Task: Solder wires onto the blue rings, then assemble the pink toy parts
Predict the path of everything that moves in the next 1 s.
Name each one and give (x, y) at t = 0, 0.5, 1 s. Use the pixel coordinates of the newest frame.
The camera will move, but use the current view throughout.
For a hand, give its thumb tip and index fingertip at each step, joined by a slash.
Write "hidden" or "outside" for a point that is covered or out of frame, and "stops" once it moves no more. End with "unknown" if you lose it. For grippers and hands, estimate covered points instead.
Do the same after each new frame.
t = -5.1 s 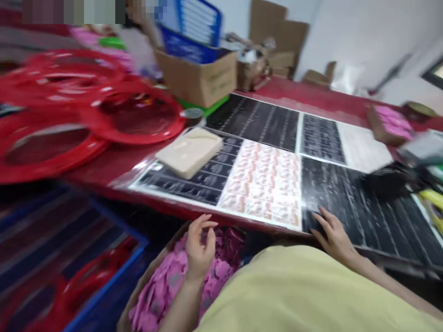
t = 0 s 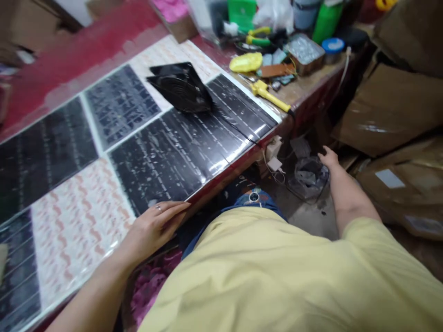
left hand: (181, 216)/(192, 209) (135, 240)/(154, 228) (116, 216)/(130, 202)
right hand: (315, 153)/(320, 150) (290, 112)/(290, 107) (196, 92)/(197, 75)

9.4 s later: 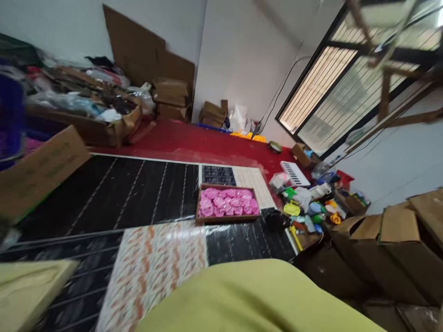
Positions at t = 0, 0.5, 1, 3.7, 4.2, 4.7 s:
long grey rod: hidden (274, 224) (279, 216) hidden hidden hidden
small blue plastic basket: (12, 120) (12, 120) (12, 120) (12, 120) outside outside

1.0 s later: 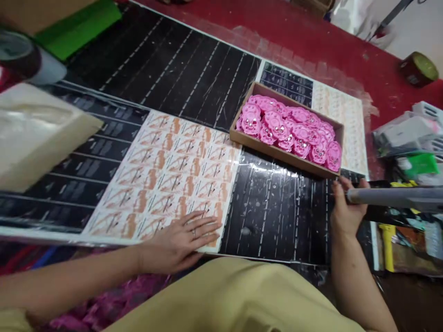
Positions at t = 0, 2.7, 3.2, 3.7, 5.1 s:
cardboard box with green print: (42, 11) (42, 11) (42, 11) (42, 11) outside
left hand: (206, 254)/(219, 241) (29, 165)/(9, 145) (10, 169)/(15, 151) outside outside

